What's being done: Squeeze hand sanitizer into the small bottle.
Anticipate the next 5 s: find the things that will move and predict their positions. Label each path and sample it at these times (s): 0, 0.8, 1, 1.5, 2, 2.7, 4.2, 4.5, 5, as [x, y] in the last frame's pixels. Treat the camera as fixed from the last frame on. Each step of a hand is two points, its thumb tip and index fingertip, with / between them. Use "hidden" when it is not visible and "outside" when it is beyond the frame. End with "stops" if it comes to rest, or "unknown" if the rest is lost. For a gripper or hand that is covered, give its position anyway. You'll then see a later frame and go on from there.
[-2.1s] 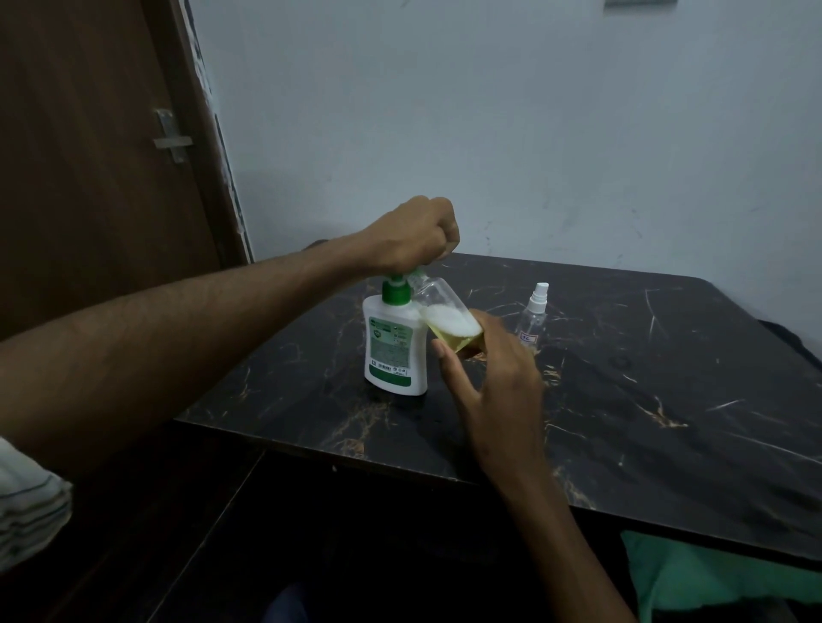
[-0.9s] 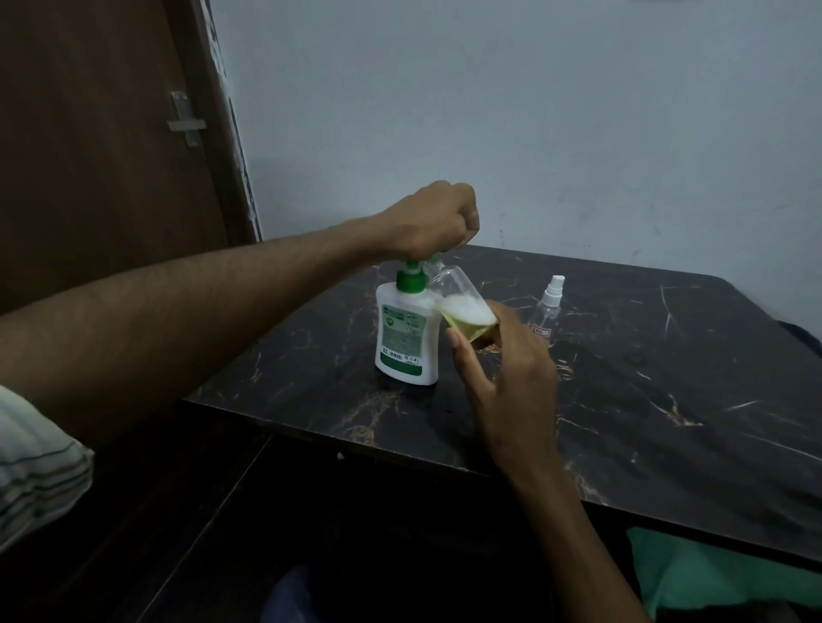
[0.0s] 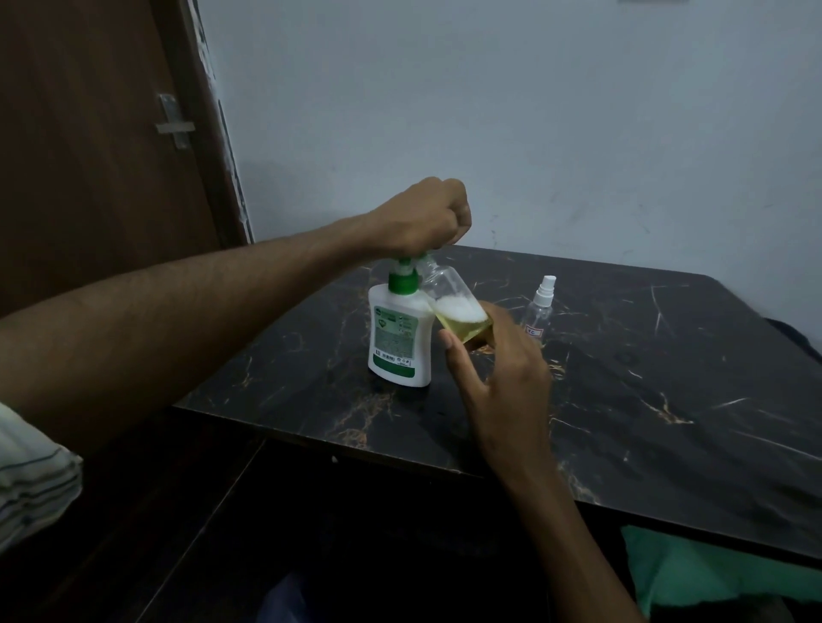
right hand: [449, 334]/[466, 308] [447, 333]/[465, 323] stops

